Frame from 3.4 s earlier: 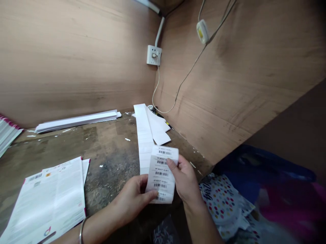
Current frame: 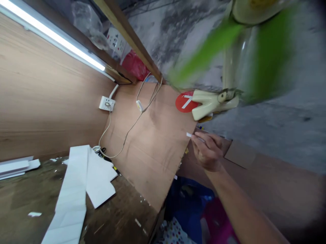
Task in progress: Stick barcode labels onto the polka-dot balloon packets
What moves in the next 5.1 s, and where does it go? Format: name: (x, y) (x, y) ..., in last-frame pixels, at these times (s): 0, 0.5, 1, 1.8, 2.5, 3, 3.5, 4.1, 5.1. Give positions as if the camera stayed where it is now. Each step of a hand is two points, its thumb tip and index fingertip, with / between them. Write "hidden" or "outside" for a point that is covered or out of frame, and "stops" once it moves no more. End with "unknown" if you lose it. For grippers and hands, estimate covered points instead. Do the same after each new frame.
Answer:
long white label backing strip: hidden hidden (63, 234) outside hidden hidden hidden outside hidden
white barcode label: (193, 136) (189, 131) (195, 134) stops
white barcode label: hidden hidden outside outside (156, 176) (186, 142) (190, 148) stops
white barcode label: hidden hidden outside hidden hidden hidden hidden outside (152, 183)
right hand: (193, 140)/(191, 137) (190, 135)/(186, 131) (119, 236)/(132, 202) outside (160, 178)/(157, 176) (189, 147)/(184, 145) outside/(129, 215) outside (157, 188)/(156, 184)

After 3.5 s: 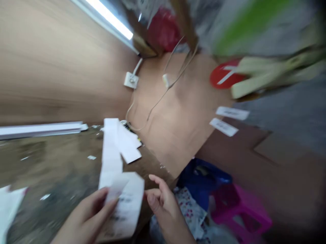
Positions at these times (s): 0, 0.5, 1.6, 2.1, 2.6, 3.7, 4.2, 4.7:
long white label backing strip: hidden (98, 184) hidden hidden (114, 177) (105, 177) hidden hidden
white barcode label: hidden (107, 202) (177, 153) (208, 132) (213, 137) stops
white barcode label: hidden (95, 226) hidden hidden (129, 203) (122, 190) (199, 138) (202, 147)
white barcode label: hidden (99, 243) hidden hidden (123, 222) (119, 218) hidden hidden
right hand: (158, 186)/(158, 171) (115, 205)/(117, 188) (181, 157)/(180, 155) (210, 138)/(205, 135) (137, 203)/(143, 181) (134, 188)/(130, 190) (203, 145)/(199, 143) (171, 176)/(170, 166)

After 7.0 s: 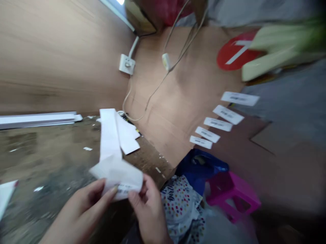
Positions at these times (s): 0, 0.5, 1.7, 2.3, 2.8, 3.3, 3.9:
long white label backing strip: (111, 157) (96, 166) (93, 174) (100, 169) (104, 169) (103, 169) (99, 157)
white barcode label: (126, 187) (110, 188) (105, 205) (159, 165) (171, 170) (174, 173) (146, 200)
right hand: (138, 184)/(141, 171) (111, 198)/(110, 184) (110, 196)/(105, 202) (164, 163)/(159, 161) (171, 173)/(168, 170) (179, 168)/(179, 174) (159, 208)/(151, 206)

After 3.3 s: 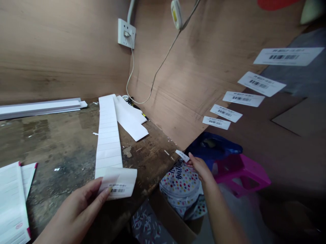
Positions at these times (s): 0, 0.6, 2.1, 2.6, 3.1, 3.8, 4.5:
long white label backing strip: (109, 153) (108, 141) stops
white barcode label: (182, 156) (145, 188) (94, 233) outside (73, 208) (64, 207) (82, 191)
white barcode label: (117, 189) hidden (96, 158) stops
left hand: (115, 188)/(119, 183) (128, 190)/(133, 166) (111, 243)/(101, 229) outside/(98, 242) (112, 192)/(113, 199) (113, 193)/(107, 204) (112, 190)/(110, 196)
right hand: (188, 151)/(188, 157) (169, 191)/(160, 189) (135, 215)/(127, 219) (128, 215)/(125, 223) (131, 178)/(115, 200) (112, 191)/(112, 198) (114, 185)/(114, 189)

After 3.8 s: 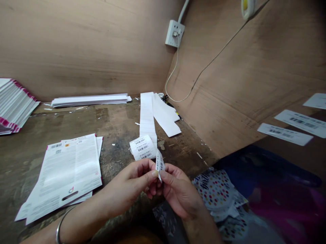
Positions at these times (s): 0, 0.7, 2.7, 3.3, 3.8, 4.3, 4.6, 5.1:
white barcode label: (160, 164) (165, 158) (214, 160) stops
white barcode label: (140, 142) (140, 142) (140, 142) (141, 142) (146, 143) (151, 147) (155, 149) (160, 152)
white barcode label: (143, 149) (143, 149) (143, 149) (144, 149) (148, 152) (151, 157) (154, 160) (162, 162)
right hand: (161, 171)/(159, 177) (161, 167)/(160, 170) (215, 159)/(215, 162) (207, 158)/(205, 156) (157, 145)/(154, 146) (164, 144)/(161, 138) (176, 129)/(180, 122) (166, 142)/(171, 134)

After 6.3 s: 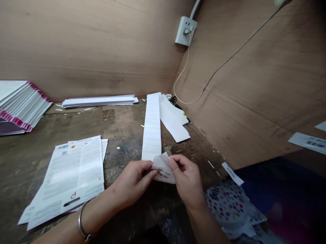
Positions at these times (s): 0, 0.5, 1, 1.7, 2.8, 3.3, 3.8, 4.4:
long white label backing strip: (152, 142) (151, 141) (151, 141) (159, 139) (154, 146) (151, 145) (150, 141) (157, 139)
white barcode label: (163, 163) (249, 165) (224, 173) (230, 182) stops
white barcode label: (164, 175) (155, 172) (154, 172) (168, 168) (165, 171) (227, 156) (216, 181) (225, 195)
left hand: (159, 171)/(157, 181) (160, 169)/(159, 164) (160, 171)/(159, 166) (170, 182)/(175, 169) (165, 176)/(167, 185) (163, 175)/(166, 177) (161, 170)/(162, 170) (171, 178)/(175, 167)
right hand: (168, 159)/(165, 162) (246, 169)/(245, 166) (225, 177)/(221, 174) (180, 161)/(180, 152) (166, 170)/(163, 168) (229, 160)/(224, 158) (217, 189)/(212, 182) (181, 165)/(186, 152)

